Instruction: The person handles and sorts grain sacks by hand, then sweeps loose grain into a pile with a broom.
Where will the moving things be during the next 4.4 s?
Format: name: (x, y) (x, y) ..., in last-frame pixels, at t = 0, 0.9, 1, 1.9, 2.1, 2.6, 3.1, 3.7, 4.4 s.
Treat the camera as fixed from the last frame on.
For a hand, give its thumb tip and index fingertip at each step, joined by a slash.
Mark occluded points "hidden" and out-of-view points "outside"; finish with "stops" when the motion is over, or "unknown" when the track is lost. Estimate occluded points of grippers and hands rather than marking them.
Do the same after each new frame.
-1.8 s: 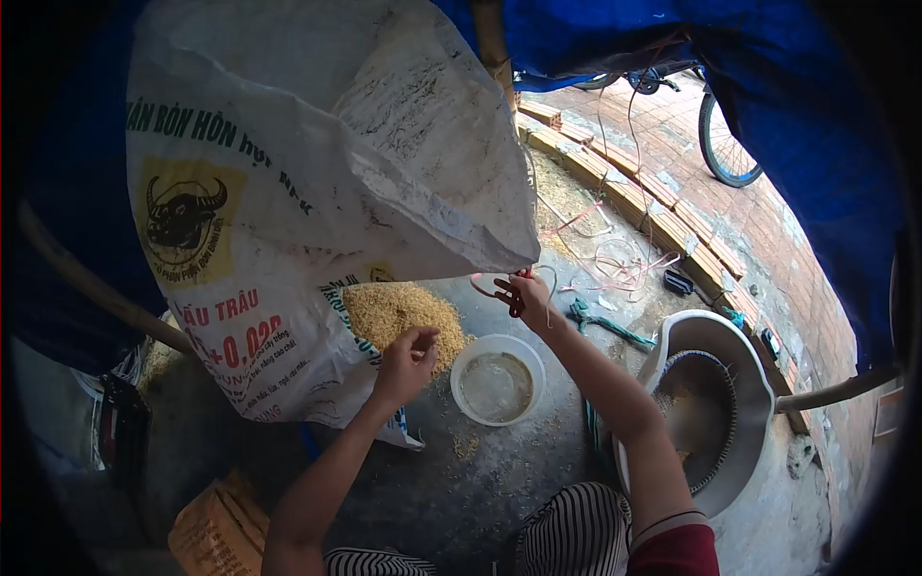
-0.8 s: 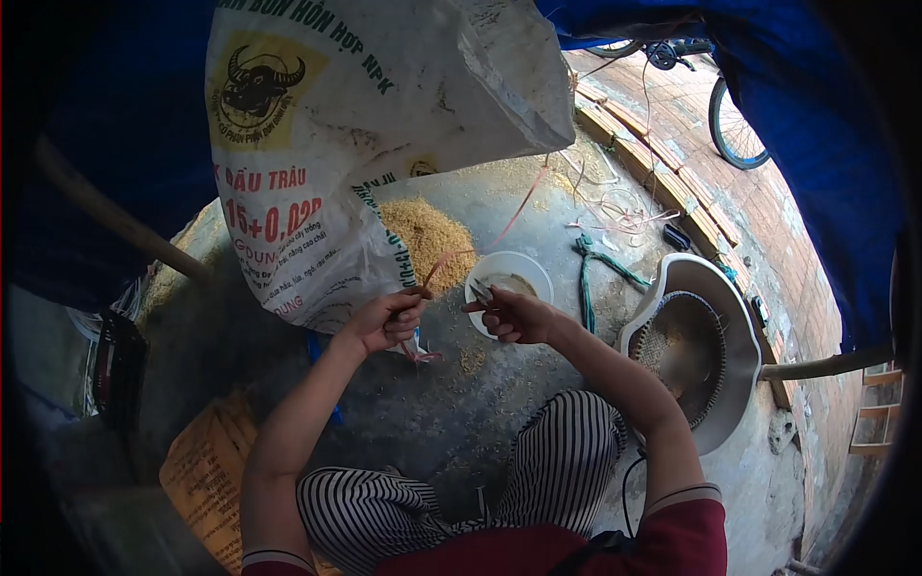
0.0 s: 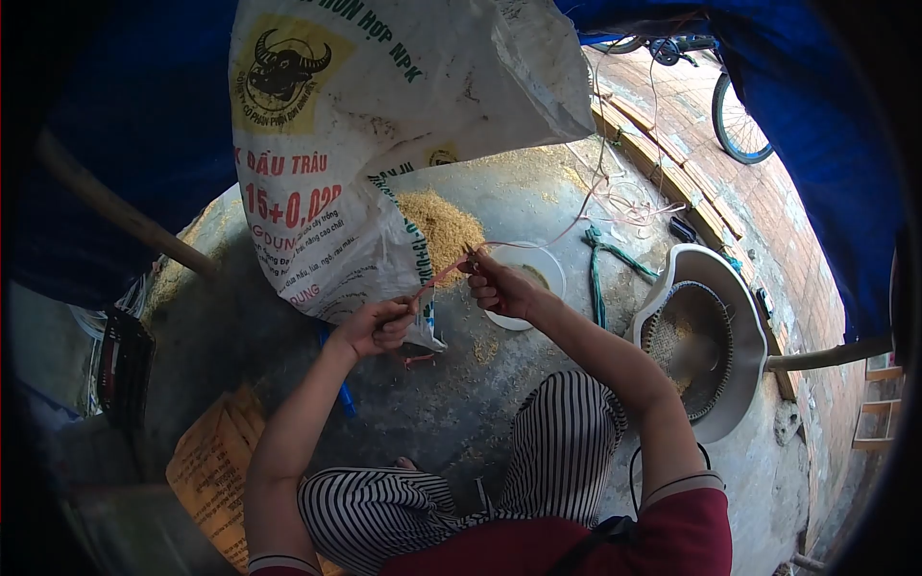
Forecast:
red-handled scissors: (478, 269) (488, 282) (487, 289) (479, 289) (476, 286) (482, 292) (475, 281) (494, 284) (583, 293)
pink plastic string: (435, 281) (455, 278) (457, 285) (457, 278) (454, 282) (446, 277) (453, 282) (449, 283) (454, 276)
left hand: (403, 306)/(412, 310) (445, 274)/(465, 270) (444, 266)/(465, 275) (437, 284)/(447, 285) (441, 286)/(450, 288) (435, 277)/(446, 282) (442, 283)/(453, 290) (444, 278)/(451, 290) (441, 272)/(447, 287)
right hand: (480, 251)/(460, 267) (479, 269)/(471, 277) (475, 278)/(473, 278) (479, 274)/(463, 297) (477, 269)/(459, 289) (483, 279)/(466, 299) (480, 269)/(465, 289) (497, 266)/(476, 287) (595, 276)/(574, 281)

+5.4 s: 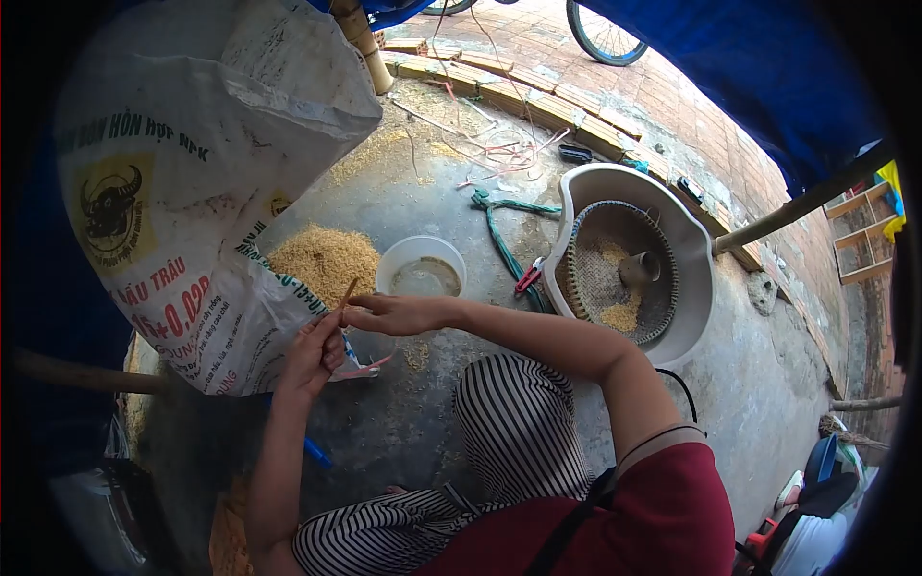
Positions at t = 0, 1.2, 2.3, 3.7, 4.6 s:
white woven sack with buffalo logo: (209, 216) (205, 205) (116, 208) (35, 221) hidden
pink plastic string: (346, 300) (308, 230) hidden hidden hidden
left hand: (332, 312)/(342, 323) (124, 226)/(68, 233) unknown
right hand: (356, 312)/(353, 306) (296, 190)/(305, 176) unknown

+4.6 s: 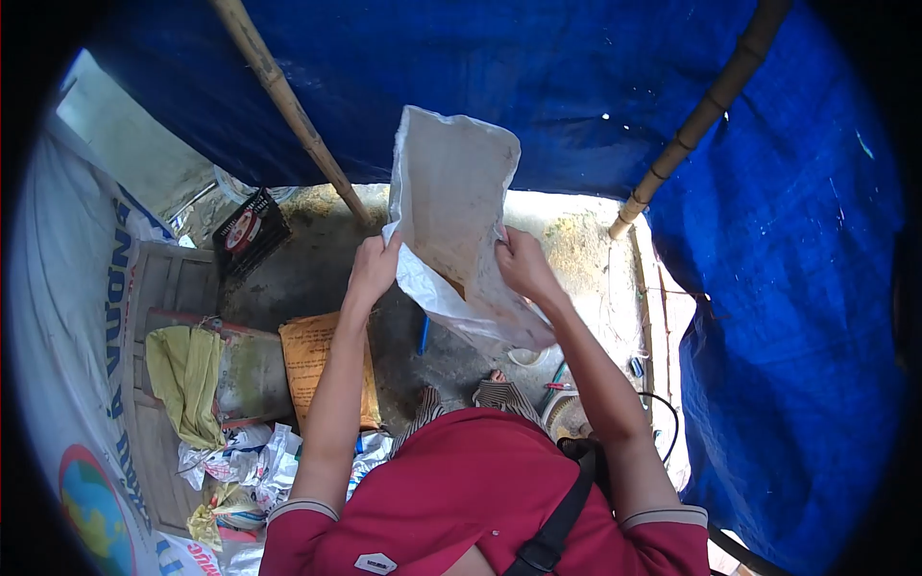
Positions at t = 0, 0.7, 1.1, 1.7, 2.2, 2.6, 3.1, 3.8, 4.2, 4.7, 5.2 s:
white woven sack with buffalo logo: (455, 242) (403, 298) (422, 325) (432, 323) (428, 323) (426, 309) (414, 312) (408, 312) (430, 317) (452, 319) (439, 328)
pink plastic string: hidden hidden hidden hidden hidden (476, 273) (474, 285) (494, 313) (550, 278) (501, 295) (502, 307)
left hand: (399, 235)/(393, 253) (400, 310)/(401, 323) (419, 334)/(418, 357) (420, 330)/(422, 350) (421, 326)/(422, 343) (405, 324)/(409, 344) (399, 330)/(404, 345) (426, 316)/(432, 323) (387, 329)/(351, 270) (458, 359)/(450, 316) (422, 337)/(417, 314)
right hand: (507, 245)/(503, 243) (478, 302)/(471, 299) (481, 324)/(485, 320) (486, 319)/(483, 314) (487, 323)/(485, 324) (495, 298)/(490, 296) (480, 307)/(470, 303) (457, 338)/(455, 307) (497, 330)/(492, 331) (460, 323)/(453, 319) (508, 314)/(516, 282)

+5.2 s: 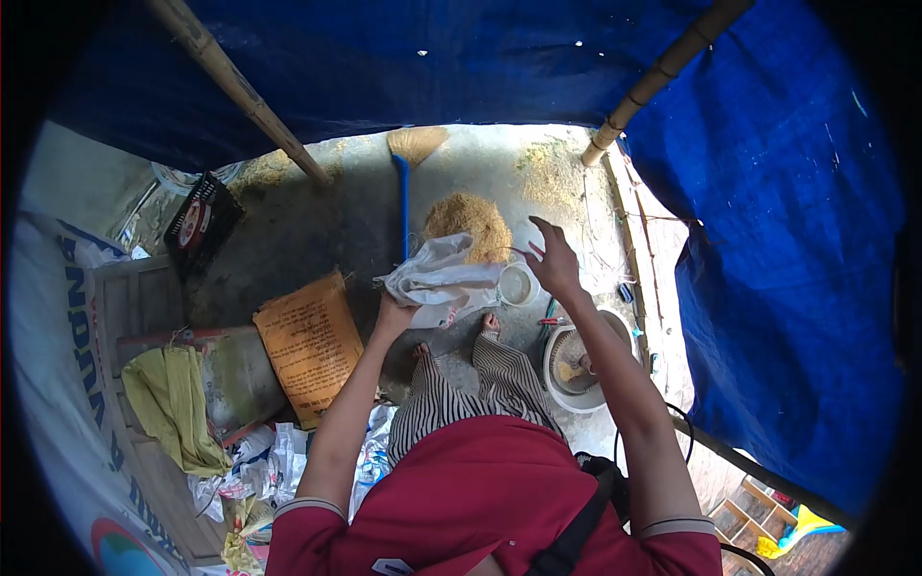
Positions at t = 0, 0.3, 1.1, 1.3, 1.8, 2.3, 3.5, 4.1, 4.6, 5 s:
white woven sack with buffalo logo: (444, 285) (439, 290) (451, 277) (445, 272) (444, 278) (433, 294) (430, 310) (429, 315) (412, 307) (409, 320)
pink plastic string: (517, 252) (500, 295) hidden hidden hidden hidden hidden hidden (495, 268) (484, 283)
left hand: (426, 299)/(416, 274) (424, 309)/(415, 280) (416, 307)/(388, 255) (444, 327)/(413, 267) (445, 306)/(438, 290) (425, 319)/(415, 300) (426, 331)/(409, 294) (427, 322)/(413, 291) (397, 308)/(380, 291) (403, 328)/(394, 306)
right hand: (525, 258)/(530, 221) (485, 300)/(487, 244) (455, 294)/(462, 276) (445, 294)/(455, 274) (429, 310)/(436, 287) (474, 295)/(479, 269) (433, 293)/(433, 282) (433, 305)/(435, 295) (496, 263)/(488, 259) (433, 300)/(431, 297)

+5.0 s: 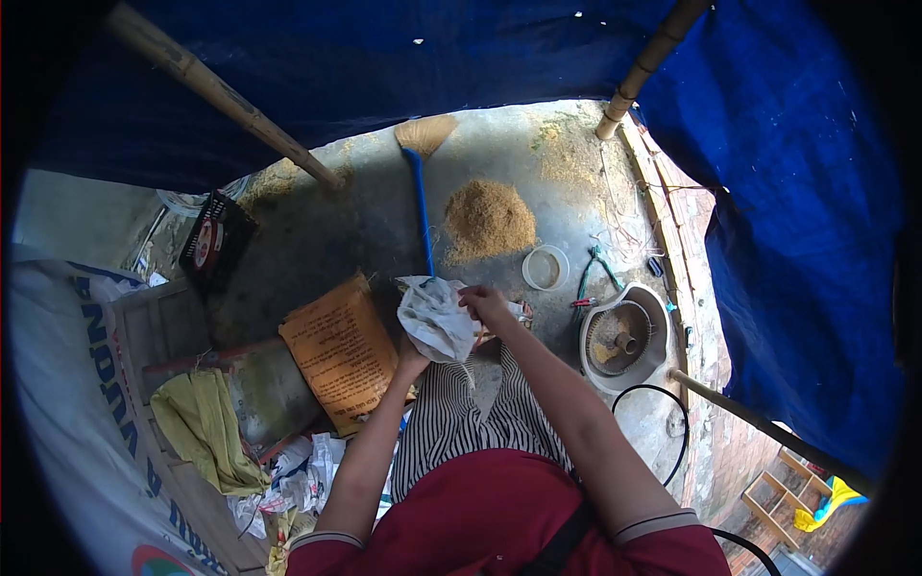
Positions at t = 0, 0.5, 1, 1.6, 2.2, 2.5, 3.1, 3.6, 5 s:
white woven sack with buffalo logo: (441, 321) (454, 332) (445, 294) (467, 286) (468, 275) (467, 274) (466, 275) (467, 275) (460, 284)
pink plastic string: (517, 275) (504, 296) (491, 316) (474, 315) (456, 313) (462, 315) (462, 313) (464, 314) (464, 324)
left hand: (436, 330)/(423, 308) (453, 353)/(438, 321) (440, 297)/(418, 281) (462, 299)/(451, 293) (449, 318)/(451, 317) (470, 323)/(474, 319) (458, 316)/(456, 312) stops
right hand: (464, 298)/(462, 294) (451, 311)/(445, 312) (490, 286)/(492, 278) (449, 316)/(462, 305) (455, 289)/(478, 291) (458, 292)/(462, 297) (460, 306)/(462, 292) (465, 305)/(465, 295) (462, 317)/(463, 318)

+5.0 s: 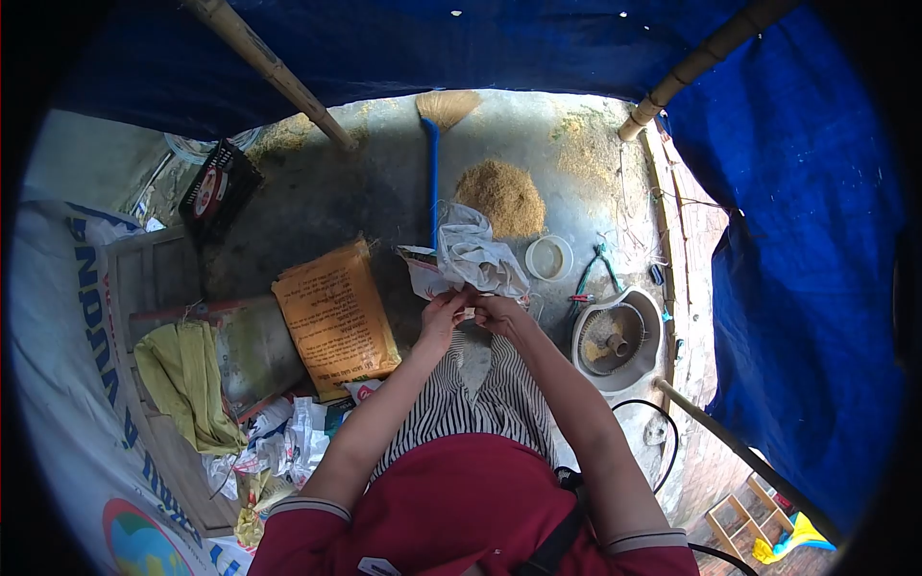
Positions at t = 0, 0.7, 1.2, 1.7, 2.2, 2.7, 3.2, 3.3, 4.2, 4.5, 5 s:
pink plastic string: (468, 304) (465, 301) (473, 307) (472, 305) (468, 288) (463, 288) (469, 282) (470, 282) (478, 283) (463, 289) (472, 292)
left hand: (464, 295)/(462, 292) (457, 292)/(454, 298) (467, 308)/(462, 305) (467, 300)/(468, 306) (447, 284)/(442, 284) (452, 283)/(447, 282) (459, 280)/(456, 277) (460, 281)/(459, 277) (474, 282)/(463, 269) (449, 280)/(441, 277) (466, 292)/(451, 270)
right hand: (468, 297)/(468, 297) (467, 296)/(468, 291) (479, 296)/(478, 294) (474, 302)/(478, 300) (492, 288)/(497, 280) (476, 298)/(477, 294) (489, 282)/(487, 271) (490, 283)/(488, 271) (484, 281)/(485, 277) (475, 289)/(482, 283) (481, 298)/(486, 289)

